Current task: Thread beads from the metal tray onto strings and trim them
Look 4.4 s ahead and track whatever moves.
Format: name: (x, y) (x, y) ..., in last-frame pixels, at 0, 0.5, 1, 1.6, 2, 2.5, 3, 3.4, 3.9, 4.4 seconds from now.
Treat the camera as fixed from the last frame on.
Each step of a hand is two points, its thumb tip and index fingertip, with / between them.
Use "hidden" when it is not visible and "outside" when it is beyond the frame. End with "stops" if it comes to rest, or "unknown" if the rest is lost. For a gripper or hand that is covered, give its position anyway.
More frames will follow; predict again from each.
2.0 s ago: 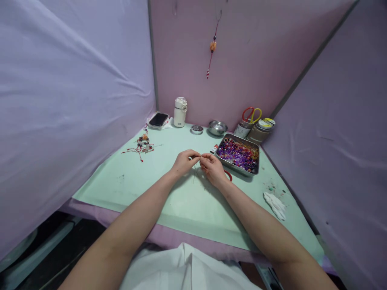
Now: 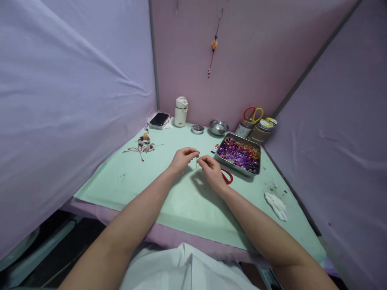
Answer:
left hand: (199, 153)/(199, 153) (200, 154)/(200, 154) (200, 155)/(202, 156) (201, 158)/(204, 158) (204, 160)/(204, 160) (204, 161)/(206, 162) (202, 155)/(203, 155) (203, 158)/(205, 158) (204, 158)/(206, 156) (201, 154)/(202, 151)

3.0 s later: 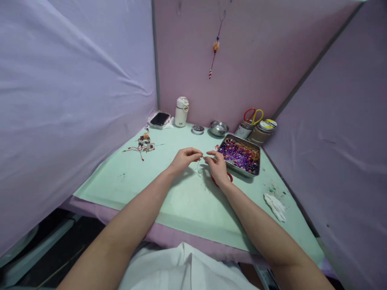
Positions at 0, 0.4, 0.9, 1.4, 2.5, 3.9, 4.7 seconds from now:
left hand: (203, 155)/(203, 155) (204, 158)/(205, 158) (204, 158)/(206, 157) (201, 154)/(202, 151) (202, 157)/(202, 157) (202, 153)/(200, 160) (199, 158)/(196, 159)

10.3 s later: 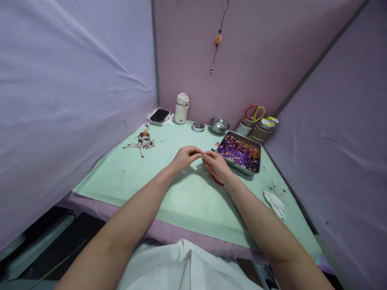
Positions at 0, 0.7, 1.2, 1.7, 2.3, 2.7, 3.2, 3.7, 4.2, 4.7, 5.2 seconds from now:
thin green cord with beads: (202, 157) (201, 158) (202, 159) (202, 157) (197, 160) (196, 161) (194, 163) (192, 166) (188, 172) (197, 159) (198, 159)
right hand: (203, 154)/(204, 156) (203, 154)/(204, 155) (204, 154)/(204, 156) (203, 155)/(203, 157) (203, 160)/(199, 157) (200, 163)/(194, 163) (197, 164)/(193, 164) (194, 169)/(190, 169) (189, 176)/(187, 177) (200, 160)/(200, 163) (201, 159)/(201, 161)

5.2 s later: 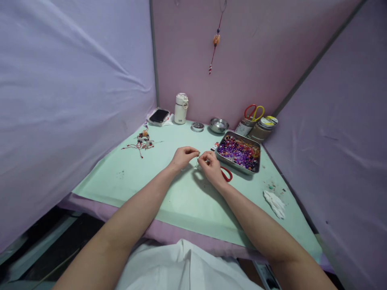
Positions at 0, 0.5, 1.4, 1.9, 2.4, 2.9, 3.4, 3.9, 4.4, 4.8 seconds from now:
right hand: (200, 159)/(200, 161) (201, 159)/(202, 161) (201, 155)/(201, 154) (211, 149)/(211, 151) (215, 146)/(215, 149) (205, 152)/(207, 154) (208, 153)/(209, 152) (206, 152)/(207, 152) (203, 155)/(205, 154) (201, 156)/(202, 157)

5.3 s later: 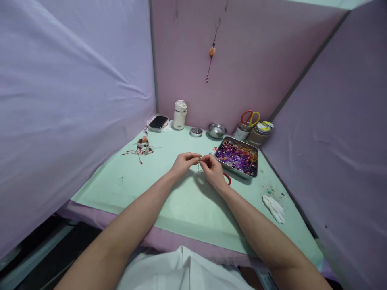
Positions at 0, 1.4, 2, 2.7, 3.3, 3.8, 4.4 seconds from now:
left hand: (200, 159)/(201, 156) (201, 161)/(201, 160) (195, 157)/(197, 158) (195, 158)/(198, 161) (194, 151)/(199, 162) (201, 163)/(198, 164) (195, 157)/(192, 158)
right hand: (200, 161)/(201, 161) (202, 160)/(202, 161) (204, 159)/(205, 163) (207, 157)/(209, 159) (207, 157)/(208, 160) (206, 157)/(208, 160) (198, 164)/(202, 161)

